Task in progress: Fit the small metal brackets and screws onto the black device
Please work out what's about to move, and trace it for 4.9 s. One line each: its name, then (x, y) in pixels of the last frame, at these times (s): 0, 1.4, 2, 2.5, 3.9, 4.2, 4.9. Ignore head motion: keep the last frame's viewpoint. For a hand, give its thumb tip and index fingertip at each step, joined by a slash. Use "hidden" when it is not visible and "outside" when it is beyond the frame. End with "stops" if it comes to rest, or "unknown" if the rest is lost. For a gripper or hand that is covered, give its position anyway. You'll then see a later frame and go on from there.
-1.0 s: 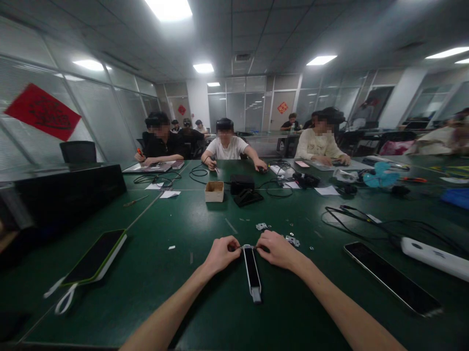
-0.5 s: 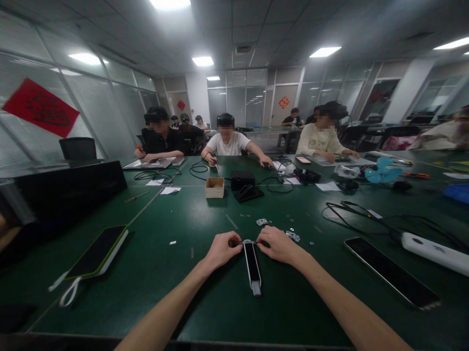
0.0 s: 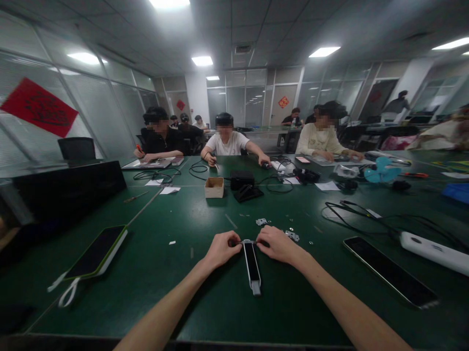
right hand: (259, 243)/(258, 246) (272, 221)/(271, 223) (248, 241)/(242, 242) (249, 241)/(244, 241) (259, 243)/(258, 245) (260, 243)/(259, 245) (263, 232)/(260, 230)

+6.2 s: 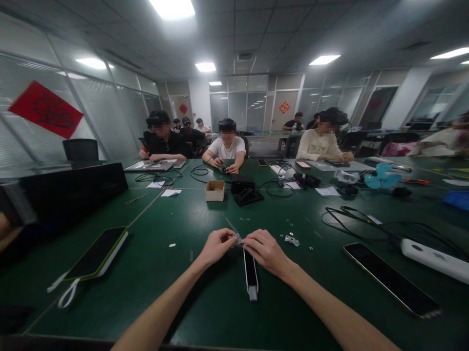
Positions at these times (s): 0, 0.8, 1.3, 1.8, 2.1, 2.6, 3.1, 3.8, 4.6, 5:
small metal bracket: (292, 240) (292, 240) (292, 240) (292, 240) (292, 240) (292, 240) (292, 240) (280, 234) (259, 246) (260, 246)
left hand: (238, 238)/(238, 239) (235, 243)/(234, 241) (237, 245)/(235, 242) (238, 247)/(236, 244) (238, 250)/(238, 246) (239, 250)/(238, 248) stops
right hand: (247, 246)/(242, 243) (258, 248)/(256, 249) (257, 248)/(257, 250) (257, 249)/(257, 251) (257, 250)/(257, 251) (257, 249)/(257, 251) (285, 225)/(285, 226) (279, 238)/(280, 239) (261, 250)/(260, 251) (262, 252)/(262, 252)

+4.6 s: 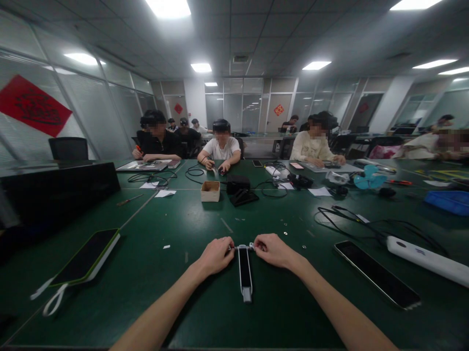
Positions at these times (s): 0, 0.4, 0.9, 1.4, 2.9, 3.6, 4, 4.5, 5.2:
right hand: (256, 249)/(255, 251) (256, 251)/(257, 252) (250, 252)/(252, 253) (254, 250)/(254, 248) (286, 226)/(284, 225) (284, 227)/(281, 228) (283, 227)/(282, 229) (245, 246)/(242, 246) (243, 246)/(242, 245)

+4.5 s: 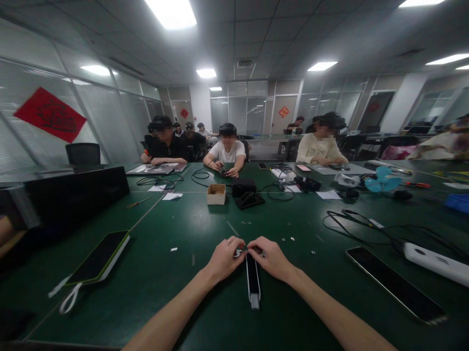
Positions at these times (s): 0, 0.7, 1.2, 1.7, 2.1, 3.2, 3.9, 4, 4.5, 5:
right hand: (252, 249)/(249, 250) (250, 250)/(249, 249) (265, 242)/(264, 243) (264, 251)/(264, 252) (262, 253)/(261, 255) (292, 232)/(287, 232) (265, 248)/(260, 249) (264, 249)/(260, 250) (262, 251)/(259, 253) (263, 253)/(259, 254)

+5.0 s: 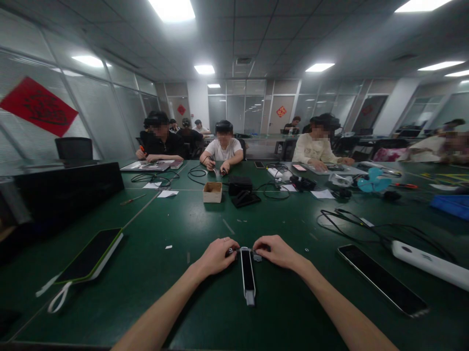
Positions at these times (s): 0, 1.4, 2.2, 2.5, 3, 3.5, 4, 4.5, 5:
right hand: (258, 251)/(254, 252) (255, 251)/(254, 251) (254, 251)/(252, 249) (255, 250)/(253, 248) (303, 244)/(308, 245) (292, 242)/(290, 243) (264, 245)/(261, 244) (258, 253)/(256, 251) (257, 252)/(255, 252)

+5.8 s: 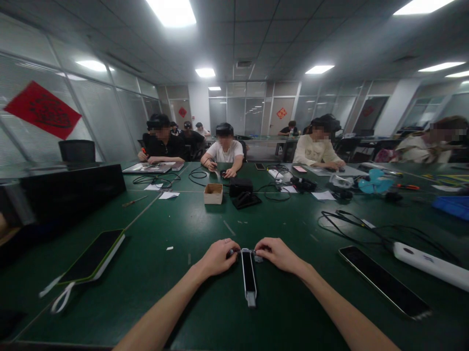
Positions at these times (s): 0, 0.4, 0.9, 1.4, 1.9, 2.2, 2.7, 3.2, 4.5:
tiny metal screw: hidden hidden hidden hidden hidden hidden (278, 238) (254, 248) hidden
right hand: (257, 252)/(256, 253) (257, 249)/(256, 251) (264, 249)/(257, 251) (265, 249)/(257, 253) (266, 248)/(258, 252) (273, 240)/(264, 240) (281, 240)/(278, 240) (256, 250)/(256, 249) (256, 250)/(256, 252)

